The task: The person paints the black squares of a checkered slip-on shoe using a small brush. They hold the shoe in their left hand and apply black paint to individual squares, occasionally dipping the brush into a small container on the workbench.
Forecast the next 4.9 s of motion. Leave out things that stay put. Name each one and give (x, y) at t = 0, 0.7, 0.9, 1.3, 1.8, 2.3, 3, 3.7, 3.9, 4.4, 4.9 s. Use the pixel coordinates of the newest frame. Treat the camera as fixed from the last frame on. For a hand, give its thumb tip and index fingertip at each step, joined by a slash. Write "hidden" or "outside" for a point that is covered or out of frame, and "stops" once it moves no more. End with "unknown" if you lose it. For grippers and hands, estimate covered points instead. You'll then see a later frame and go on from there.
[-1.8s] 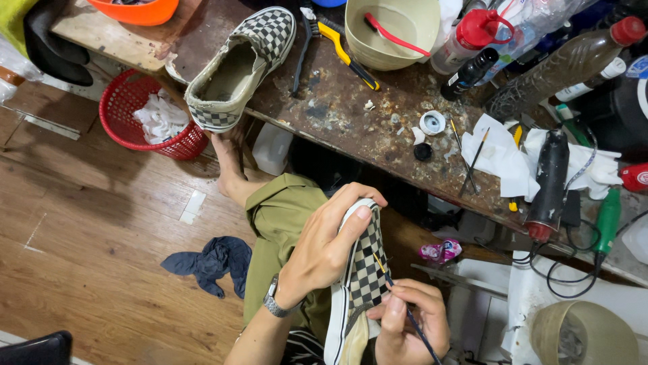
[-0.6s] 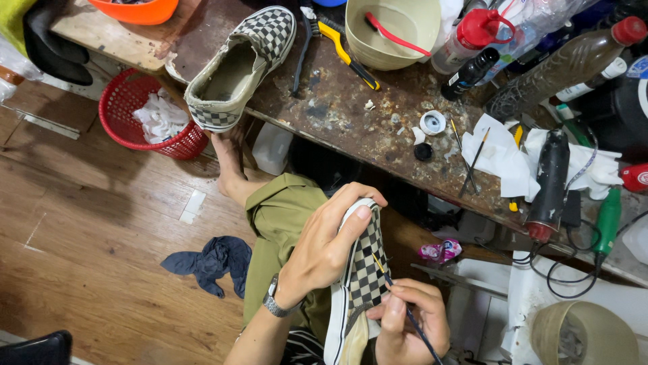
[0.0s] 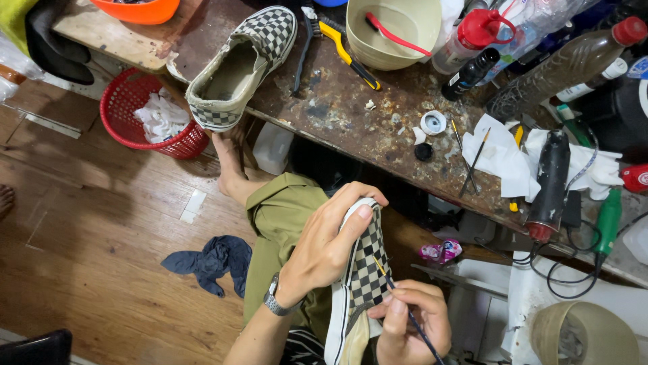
checkered slip-on shoe: (358, 293) (362, 292) (359, 292) (361, 288) (359, 286) (351, 290) (338, 289) stops
long dark-handled paintbrush: (415, 322) (452, 317) (488, 233) (486, 159) (482, 157) (485, 252) (444, 296) stops
left hand: (367, 204)/(383, 206) (362, 201)/(381, 203) (362, 197)/(382, 197) (361, 194)/(381, 194) (363, 193)/(383, 191) (359, 194)/(379, 205) (353, 198)/(373, 206) stops
right hand: (401, 296)/(395, 293) (440, 301)/(434, 296) (474, 219)/(481, 209) (456, 153)/(447, 153) (449, 153)/(443, 154) (469, 244)/(455, 246) (406, 268)/(401, 264) (403, 266)/(395, 264) stops

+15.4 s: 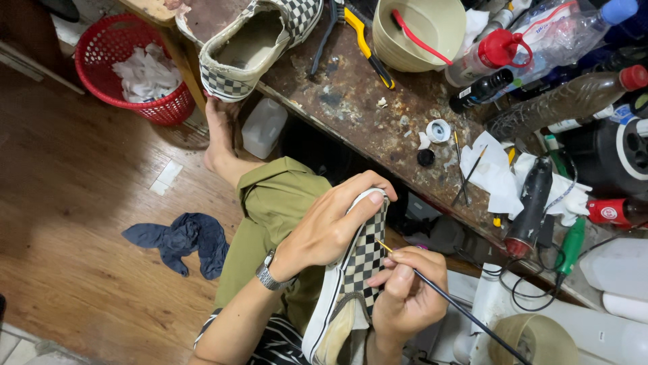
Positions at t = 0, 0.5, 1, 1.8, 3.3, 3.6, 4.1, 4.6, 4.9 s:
checkered slip-on shoe: (351, 281) (351, 281) (351, 281) (351, 281) (365, 281) (359, 269) (359, 257) (359, 252) (360, 250)
long dark-handled paintbrush: (450, 299) (449, 300) (451, 300) (451, 300) (500, 262) (499, 212) (502, 176) (511, 179) (506, 174)
left hand: (379, 192)/(393, 202) (380, 192)/(393, 202) (380, 192)/(393, 202) (380, 192)/(393, 202) (379, 190)/(399, 191) (364, 179)/(394, 180) (361, 170)/(390, 175) stops
right hand: (412, 261)/(398, 256) (410, 263)/(397, 257) (414, 263)/(402, 256) (415, 266)/(401, 260) (480, 247)/(488, 241) (472, 198)/(495, 198) (470, 161)/(493, 165) (477, 164)/(500, 165) (470, 162)/(494, 164)

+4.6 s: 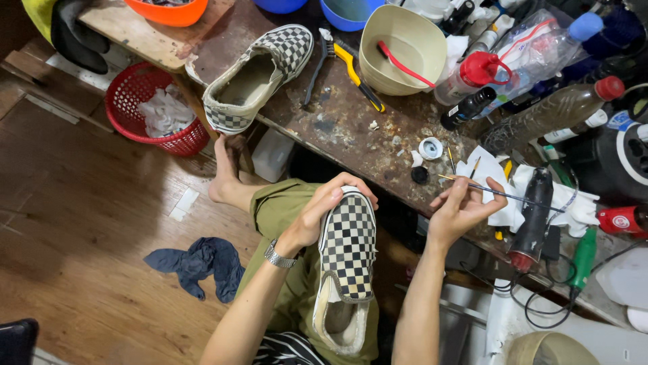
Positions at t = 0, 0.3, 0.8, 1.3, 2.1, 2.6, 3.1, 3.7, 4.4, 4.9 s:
checkered slip-on shoe: (346, 271) (347, 269) (348, 269) (347, 271) (357, 278) (355, 275) stops
long dark-handled paintbrush: (501, 194) (496, 189) (480, 180) (481, 179) (479, 303) (417, 317) (408, 317) stops
left hand: (342, 189)/(374, 193) (343, 190)/(376, 193) (343, 189)/(374, 192) (341, 190)/(373, 192) (351, 206)/(373, 207) (349, 210)/(371, 210) stops
right hand: (466, 180)/(489, 180) (460, 179)/(484, 180) (446, 176)/(465, 173) (444, 175)/(462, 173) (444, 276)/(447, 275) (393, 292)/(388, 286) (385, 288)/(380, 283) stops

